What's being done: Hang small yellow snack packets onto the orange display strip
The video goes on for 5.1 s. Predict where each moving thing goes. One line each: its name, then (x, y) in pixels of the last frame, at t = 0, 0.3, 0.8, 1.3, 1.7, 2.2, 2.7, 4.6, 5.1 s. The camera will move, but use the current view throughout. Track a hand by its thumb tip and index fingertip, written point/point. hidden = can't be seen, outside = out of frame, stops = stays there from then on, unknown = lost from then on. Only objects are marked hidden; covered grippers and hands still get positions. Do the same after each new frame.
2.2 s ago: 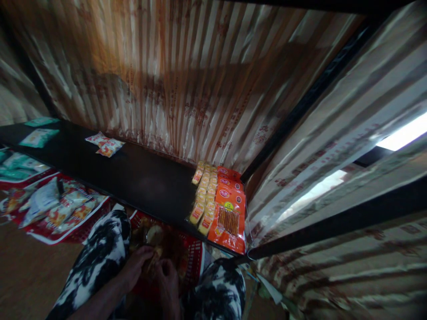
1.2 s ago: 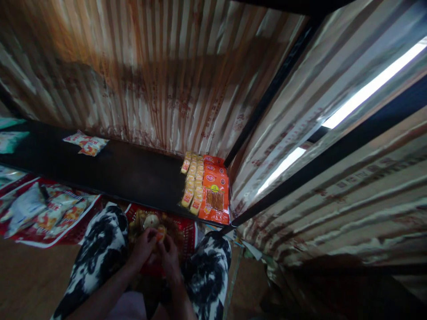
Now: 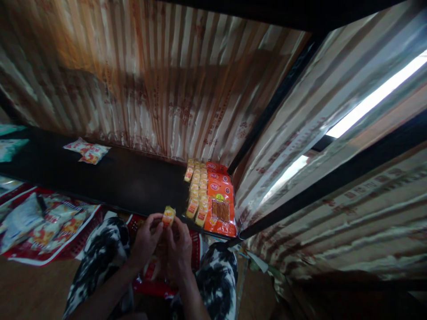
small yellow snack packet: (168, 217) (171, 207) (173, 201) (174, 200) (179, 191) (184, 184) (186, 180) stops
left hand: (164, 223)/(164, 218) (167, 210)/(167, 207) (170, 204)/(170, 202) (170, 203)/(172, 201) (174, 197)/(176, 196) (178, 192)/(182, 188) (181, 187)/(185, 183) (182, 189)/(187, 184) (180, 191)/(185, 189)
right hand: (171, 228)/(172, 217) (172, 219)/(175, 208) (173, 216)/(175, 206) (175, 212)/(173, 203) (177, 204)/(177, 197) (181, 192)/(183, 189) (183, 187)/(185, 184) (182, 187)/(182, 180) (174, 186)/(176, 177)

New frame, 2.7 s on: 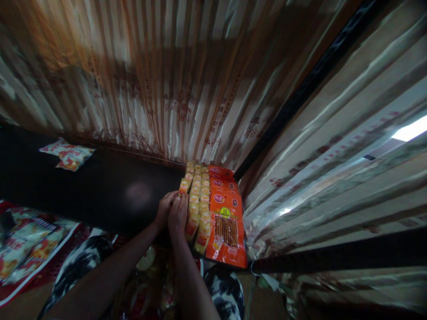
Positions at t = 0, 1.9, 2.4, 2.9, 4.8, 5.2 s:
left hand: (175, 199)/(181, 194) (178, 200)/(184, 194) (175, 204)/(181, 201) (153, 240)/(161, 233) (143, 290)/(150, 269) (141, 282)/(149, 265)
right hand: (178, 200)/(181, 194) (177, 199)/(177, 189) (167, 198)/(170, 185) (153, 241)/(155, 226) (153, 289)/(152, 271) (152, 288)/(152, 268)

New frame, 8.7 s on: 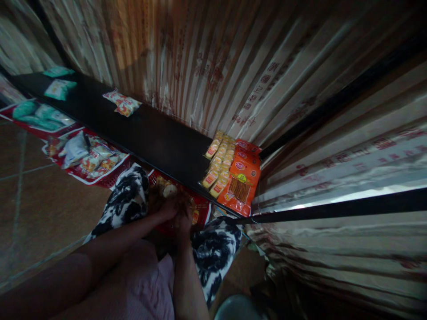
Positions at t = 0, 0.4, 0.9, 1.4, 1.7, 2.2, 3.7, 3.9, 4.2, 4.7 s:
left hand: (180, 204)/(186, 200) (176, 200)/(178, 197) (174, 200)/(177, 199) (171, 198)/(174, 196) (169, 197)/(171, 195) (168, 199)/(169, 197) (171, 199)/(169, 201) stops

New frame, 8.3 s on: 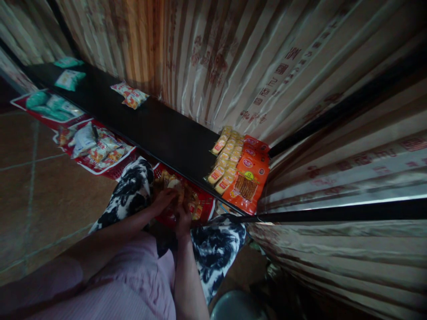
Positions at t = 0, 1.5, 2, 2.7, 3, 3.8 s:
small yellow snack packet: (179, 197) (179, 196) (182, 196) (195, 174) (200, 165) (209, 155)
right hand: (180, 204)/(180, 197) (179, 205)/(180, 199) (181, 205)/(183, 199) (194, 186)/(196, 180) (198, 179)/(202, 171) (202, 169)/(205, 162)

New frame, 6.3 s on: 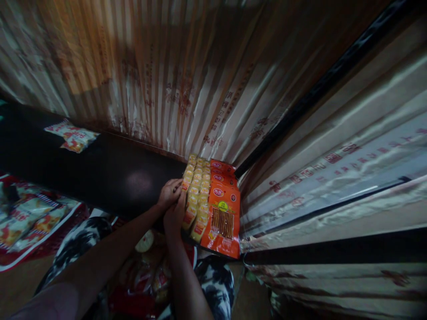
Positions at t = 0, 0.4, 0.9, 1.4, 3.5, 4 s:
left hand: (181, 186)/(184, 181) (175, 189)/(180, 186) (164, 207)/(171, 206) (141, 249)/(151, 245) (143, 268)/(149, 270) (137, 257)/(139, 261)
right hand: (176, 204)/(177, 189) (173, 207)/(177, 193) (162, 231)/(163, 211) (146, 266)/(142, 250) (171, 267)/(165, 265) (158, 273)/(152, 271)

